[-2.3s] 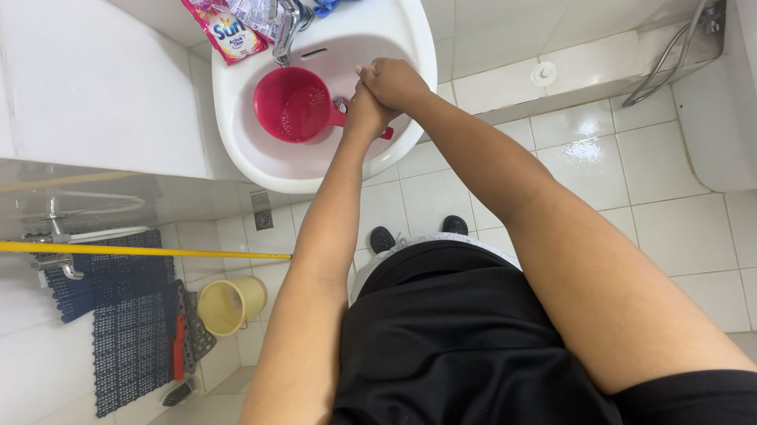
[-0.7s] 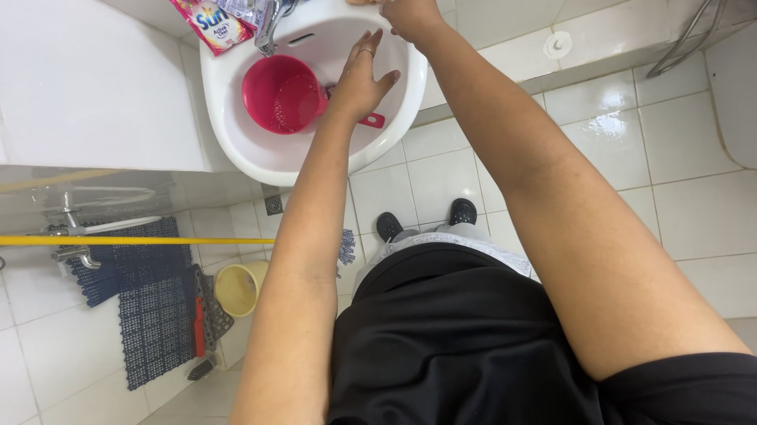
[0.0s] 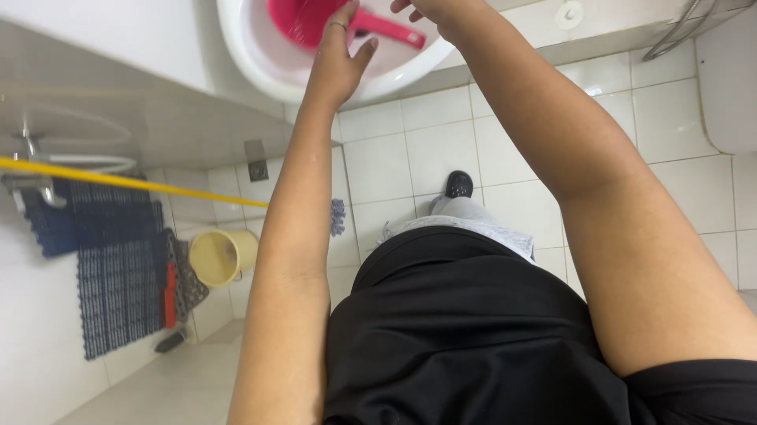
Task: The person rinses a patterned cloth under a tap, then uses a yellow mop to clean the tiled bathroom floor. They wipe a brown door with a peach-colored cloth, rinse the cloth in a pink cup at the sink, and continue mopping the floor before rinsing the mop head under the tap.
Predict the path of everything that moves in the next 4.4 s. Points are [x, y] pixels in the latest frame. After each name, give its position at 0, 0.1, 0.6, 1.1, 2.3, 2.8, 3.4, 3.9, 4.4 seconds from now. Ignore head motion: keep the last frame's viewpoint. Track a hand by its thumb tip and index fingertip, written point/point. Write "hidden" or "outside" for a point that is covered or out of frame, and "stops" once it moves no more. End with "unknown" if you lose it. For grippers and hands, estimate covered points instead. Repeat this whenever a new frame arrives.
yellow-handled string mop: [177, 191] [177, 191] [177, 191] [177, 191] [136, 176] [133, 172] [251, 184] [421, 226] [515, 197]
left hand: [375, 45]/[352, 4] [342, 73]/[319, 39] [223, 226]/[202, 213] [194, 228]/[176, 219] [125, 166]/[105, 176] [122, 157]/[128, 158] [259, 190]/[257, 192] [438, 229]/[423, 223] [531, 213]/[529, 197]
right hand: outside [362, 26]/[357, 36] [262, 256]/[258, 238] [234, 232]/[234, 217] [206, 189]/[215, 177] [239, 206]/[249, 194] [219, 208]/[235, 171] [581, 228]/[558, 233] [703, 272]/[655, 288]

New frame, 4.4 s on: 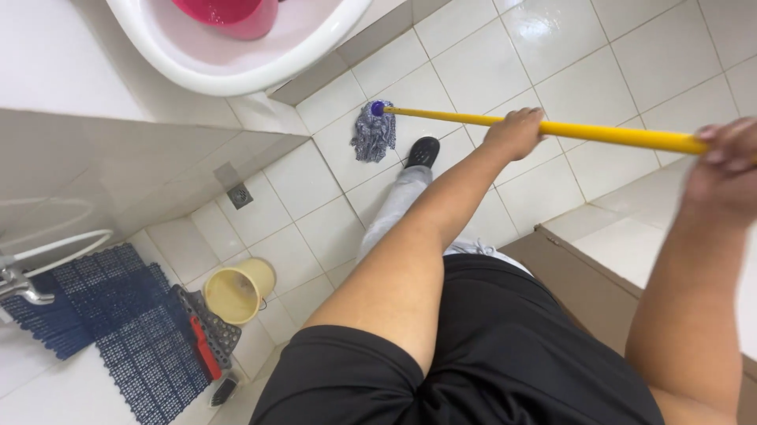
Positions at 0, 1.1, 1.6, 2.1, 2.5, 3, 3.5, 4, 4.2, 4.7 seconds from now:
yellow-handled string mop: [526, 125] [634, 39] outside [624, 59] [531, 111] [754, 71] outside outside [741, 7] [556, 57]
left hand: [545, 136]/[537, 121] [646, 22]/[652, 9] outside [629, 59]/[630, 37] [524, 112]/[519, 101] outside outside outside outside [552, 72]/[547, 62]
right hand: outside/[719, 161] outside unknown

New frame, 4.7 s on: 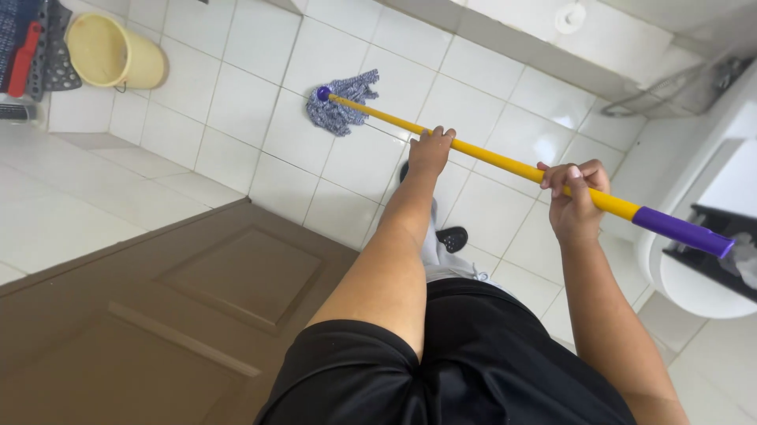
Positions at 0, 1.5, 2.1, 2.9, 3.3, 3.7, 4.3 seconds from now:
yellow-handled string mop: [467, 149] [392, 31] [380, 174] [444, 242] [372, 161] [321, 129] [389, 141]
left hand: [441, 148]/[448, 139] [397, 46]/[387, 38] [385, 160]/[376, 167] [449, 232]/[442, 238] [376, 162]/[368, 159] [330, 121]/[329, 110] [401, 133]/[408, 115]
right hand: [571, 168]/[576, 179] outside [344, 96]/[368, 82] [412, 227]/[417, 225] [357, 113]/[376, 103] [355, 87]/[372, 92] [525, 117]/[526, 137]

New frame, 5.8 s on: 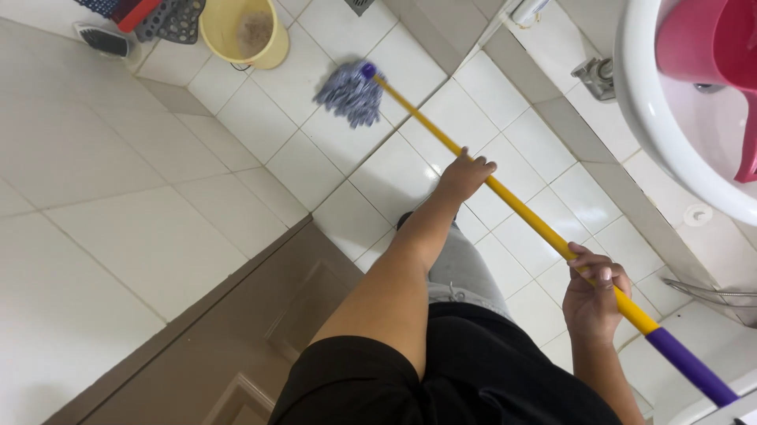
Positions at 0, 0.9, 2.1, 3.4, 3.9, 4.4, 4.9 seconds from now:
yellow-handled string mop: [497, 188] [375, 132] [412, 224] [407, 123] [379, 143] [374, 160] [381, 160]
left hand: [478, 173]/[490, 166] [363, 135]/[373, 133] [397, 215]/[406, 202] [398, 113]/[407, 110] [371, 138]/[386, 127] [377, 97]/[355, 81] [370, 78]/[371, 87]
right hand: [605, 268]/[592, 279] [457, 145]/[451, 151] [507, 253]/[504, 270] [455, 190]/[448, 186] [378, 167]/[387, 167] [376, 264]/[386, 272] [391, 267]/[413, 269]

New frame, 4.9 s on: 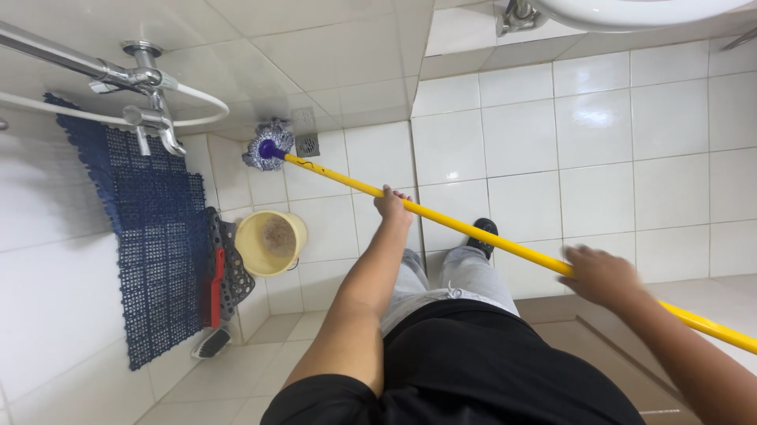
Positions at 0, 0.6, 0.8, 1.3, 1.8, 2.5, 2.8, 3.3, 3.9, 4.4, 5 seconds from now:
yellow-handled string mop: [455, 224] [391, 213] [377, 217] [356, 207] [343, 207] [320, 207] [321, 206] [292, 201] [286, 204] [288, 201] [296, 194]
chrome tap lever: [135, 122] [135, 122] [135, 122] [135, 122] [135, 122] [141, 114] [137, 118] [153, 116] stops
left hand: [384, 187]/[390, 191] [248, 190]/[285, 174] [183, 193]/[224, 169] [205, 177]/[246, 176] [210, 175]/[248, 176] [198, 169]/[236, 172] [201, 170]/[241, 174] [198, 188]/[245, 181] [215, 199]/[246, 179] [227, 202]/[252, 172] [193, 205]/[233, 195]
right hand: [559, 282]/[572, 265] [448, 246]/[465, 240] [478, 247]/[493, 242] [437, 205]/[439, 195] [157, 157]/[124, 129] [170, 148]/[156, 144] [166, 154]/[132, 129] [198, 164]/[219, 165] [213, 169]/[214, 152] [218, 166]/[214, 148] [234, 161]/[228, 142]

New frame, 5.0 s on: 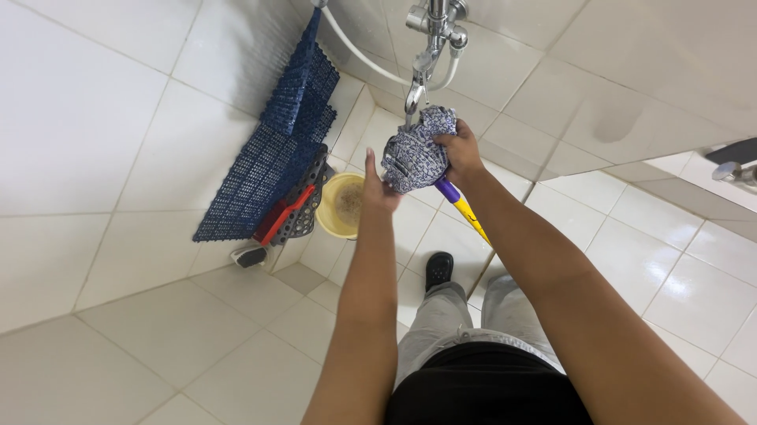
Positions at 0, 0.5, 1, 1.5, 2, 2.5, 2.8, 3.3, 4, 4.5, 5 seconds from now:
left hand: [363, 149]/[390, 159] [403, 134]/[408, 130] [394, 134]/[392, 138] [389, 131]/[374, 111] [404, 122]/[407, 120] [381, 117]/[388, 124] [373, 116]/[376, 129] [404, 135]/[393, 128] [392, 123]/[385, 126] [375, 138]/[367, 138] [406, 137]/[397, 132]
right hand: [433, 139]/[438, 119] [422, 121]/[418, 121] [428, 113]/[449, 120] [415, 122]/[412, 121] [422, 109]/[431, 103] [406, 145]/[414, 118] [426, 128]/[441, 112] [447, 132]/[454, 110] [455, 105]/[457, 111] [419, 119]/[413, 118] [425, 117]/[416, 128]

